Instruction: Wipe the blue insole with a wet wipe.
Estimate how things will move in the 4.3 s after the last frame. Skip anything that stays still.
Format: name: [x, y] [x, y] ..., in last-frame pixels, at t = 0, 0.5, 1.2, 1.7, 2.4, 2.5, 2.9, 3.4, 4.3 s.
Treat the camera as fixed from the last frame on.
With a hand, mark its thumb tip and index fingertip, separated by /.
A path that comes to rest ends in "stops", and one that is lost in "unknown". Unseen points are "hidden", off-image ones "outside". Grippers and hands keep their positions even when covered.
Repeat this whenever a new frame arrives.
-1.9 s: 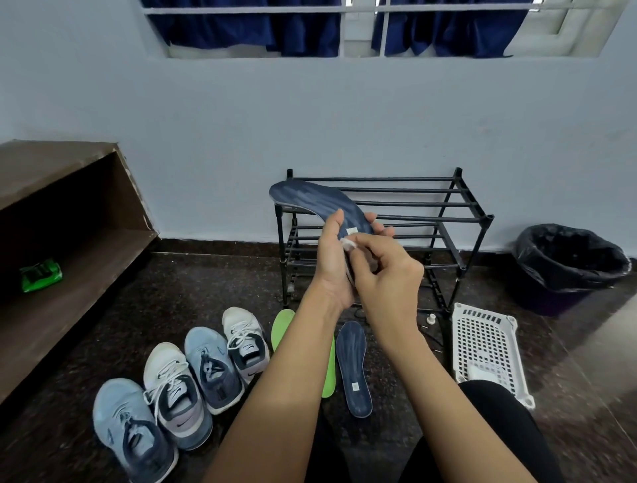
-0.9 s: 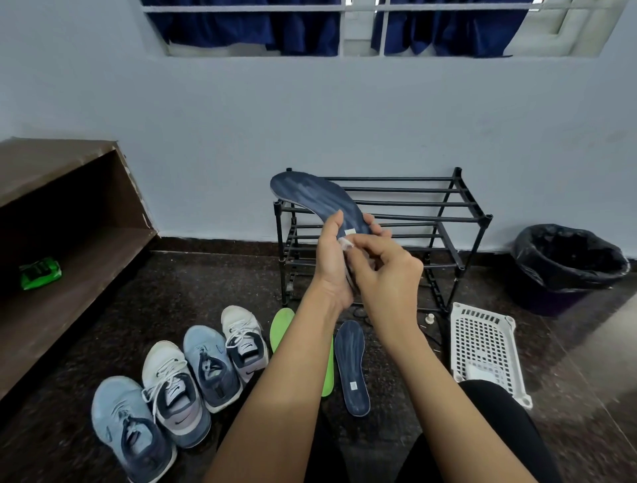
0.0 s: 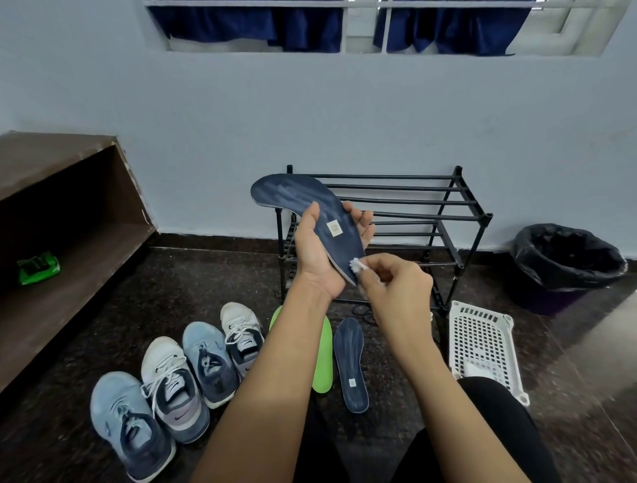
white wet wipe: [356, 265] [356, 257] [349, 243] [336, 249] [347, 242] [355, 247] [343, 243] [347, 241] [354, 258]
left hand: [322, 204]/[350, 212] [323, 205]/[352, 212] [343, 205]/[365, 217] [329, 202]/[349, 215] [341, 205]/[365, 227] [334, 204]/[361, 221] [334, 210]/[364, 224] [339, 212]/[374, 227] [325, 204]/[351, 212]
right hand: [359, 263]/[356, 262] [360, 256]/[357, 255] [354, 245]/[350, 238] [339, 249]/[334, 245] [351, 244]/[346, 236] [358, 249]/[352, 244] [349, 246]/[341, 238] [353, 244]/[346, 238] [358, 255]/[353, 253]

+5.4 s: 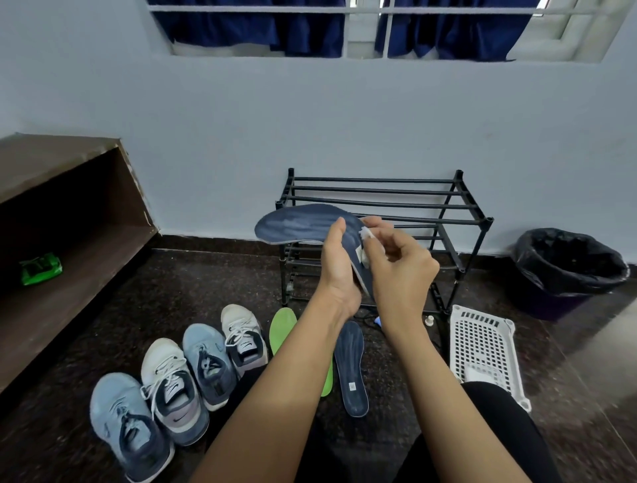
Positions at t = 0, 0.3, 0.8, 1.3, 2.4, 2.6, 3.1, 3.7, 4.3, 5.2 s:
dark blue insole: [329, 219] [324, 215] [319, 203] [321, 210] [324, 207] [323, 208] [339, 212] stops
white wet wipe: [366, 234] [366, 249] [362, 255] [341, 258] [346, 249] [351, 243] [370, 238] stops
left hand: [342, 221]/[385, 230] [341, 218]/[376, 227] [325, 203]/[357, 216] [331, 200]/[350, 220] [340, 211]/[361, 224] [340, 213]/[361, 227] [355, 219]/[394, 229] [355, 221]/[392, 228] [350, 219]/[392, 225] [345, 214]/[375, 226]
right hand: [369, 232]/[366, 237] [368, 247]/[366, 252] [365, 256]/[363, 258] [343, 259]/[339, 253] [350, 248]/[346, 246] [352, 242]/[352, 241] [370, 235]/[370, 235] [370, 239]/[369, 233] [370, 239]/[366, 230] [376, 241]/[368, 233]

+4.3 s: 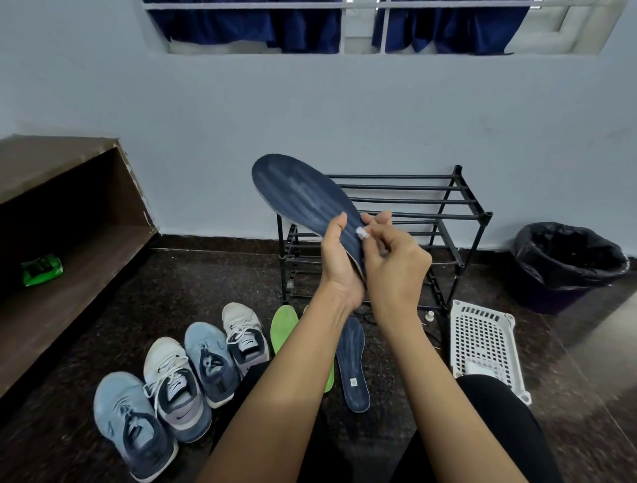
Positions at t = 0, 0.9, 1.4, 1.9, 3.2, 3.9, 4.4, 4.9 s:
dark blue insole: [333, 211] [332, 208] [323, 213] [317, 216] [328, 214] [331, 216] stops
white wet wipe: [362, 233] [363, 233] [350, 257] [338, 268] [335, 247] [348, 241] [346, 243] [334, 245]
left hand: [348, 215]/[390, 220] [343, 210]/[373, 222] [320, 203]/[351, 214] [312, 202]/[343, 214] [326, 203]/[364, 217] [327, 210]/[365, 218] [333, 207]/[369, 215] [326, 208]/[375, 220]
right hand: [368, 234]/[364, 226] [373, 236]/[366, 229] [352, 257]/[349, 252] [340, 268]/[336, 265] [341, 251]/[335, 242] [352, 241]/[348, 238] [352, 246]/[346, 240] [343, 250]/[336, 242]

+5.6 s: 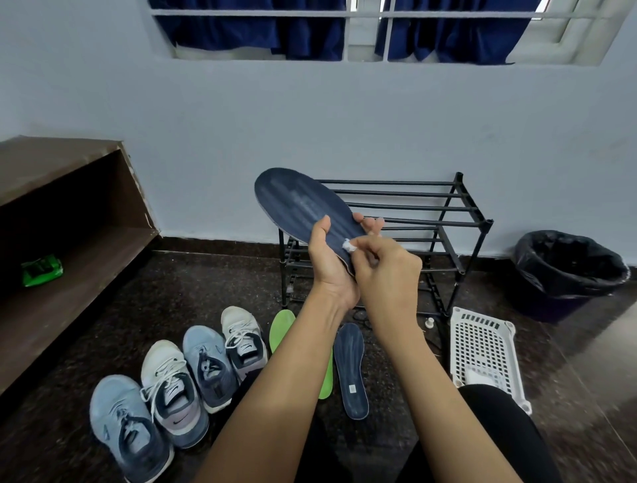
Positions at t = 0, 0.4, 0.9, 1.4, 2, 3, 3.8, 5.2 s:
dark blue insole: [336, 223] [333, 226] [334, 230] [333, 230] [332, 236] [346, 232] [334, 239] [343, 243]
white wet wipe: [348, 245] [336, 255] [340, 261] [345, 260] [341, 264] [361, 246] [340, 263] [346, 269]
left hand: [334, 216]/[374, 222] [325, 215]/[360, 222] [327, 211]/[357, 221] [326, 200]/[358, 211] [322, 207]/[351, 219] [342, 217]/[371, 229] [321, 211]/[353, 224] [341, 206]/[371, 220]
right hand: [354, 249]/[349, 244] [346, 259]/[337, 251] [350, 267]/[342, 259] [348, 259]/[345, 256] [347, 264]/[342, 260] [367, 250]/[362, 244] [342, 261]/[340, 259] [359, 273]/[345, 263]

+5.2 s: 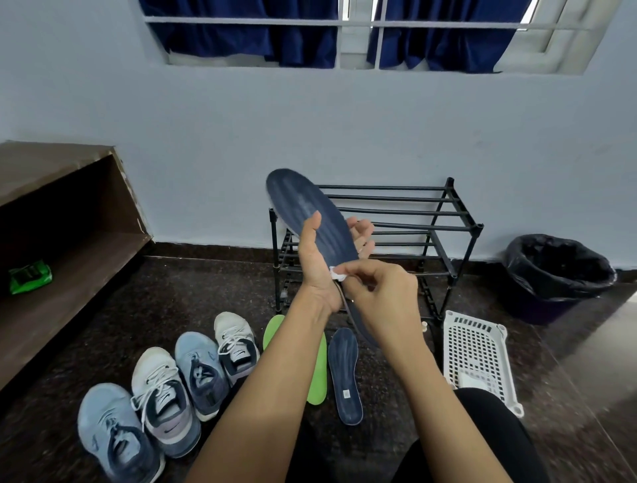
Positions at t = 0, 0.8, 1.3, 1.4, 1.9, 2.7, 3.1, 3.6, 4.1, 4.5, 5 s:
white wet wipe: [337, 274] [335, 269] [338, 260] [334, 265] [344, 262] [347, 254] [346, 251] [342, 264] [340, 266] [355, 248] [347, 259]
left hand: [332, 211]/[362, 225] [305, 207]/[346, 216] [327, 207]/[364, 222] [314, 206]/[357, 217] [318, 211]/[364, 224] [321, 213]/[366, 231] [321, 214]/[366, 228] [317, 214]/[361, 228] [313, 213]/[360, 227] [324, 216]/[369, 230] [317, 215]/[366, 228]
right hand: [350, 278]/[337, 269] [345, 274]/[332, 261] [353, 266]/[341, 257] [352, 272]/[335, 263] [348, 266]/[345, 257] [350, 256]/[348, 254] [347, 247]/[348, 253] [344, 261]/[344, 264] [343, 269]/[342, 266] [357, 245]/[358, 247] [349, 254]/[350, 261]

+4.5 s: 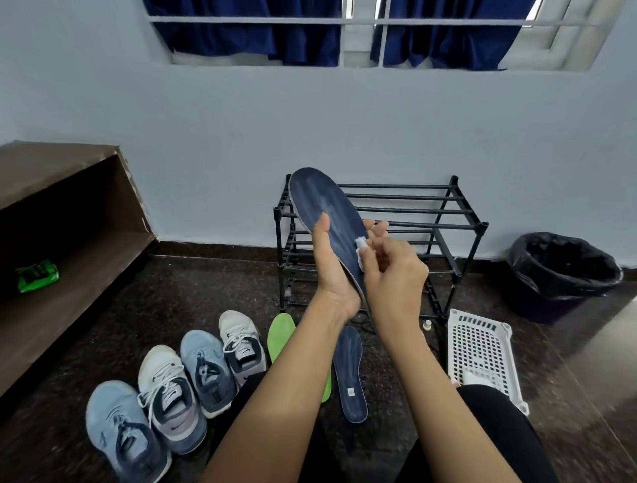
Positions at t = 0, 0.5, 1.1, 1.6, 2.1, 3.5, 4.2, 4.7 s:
white wet wipe: [361, 246] [353, 257] [349, 261] [348, 268] [365, 252] [363, 252] [365, 248] [335, 261]
left hand: [331, 214]/[375, 227] [323, 213]/[372, 225] [322, 212]/[368, 225] [321, 212]/[369, 224] [342, 215]/[385, 231] [342, 224]/[384, 237] [349, 214]/[384, 228] [328, 212]/[367, 219]
right hand: [363, 243]/[364, 245] [355, 251]/[357, 258] [351, 255]/[352, 263] [348, 269]/[347, 268] [368, 252]/[367, 250] [365, 248]/[365, 251] [369, 247]/[368, 248] [336, 253]/[335, 254]

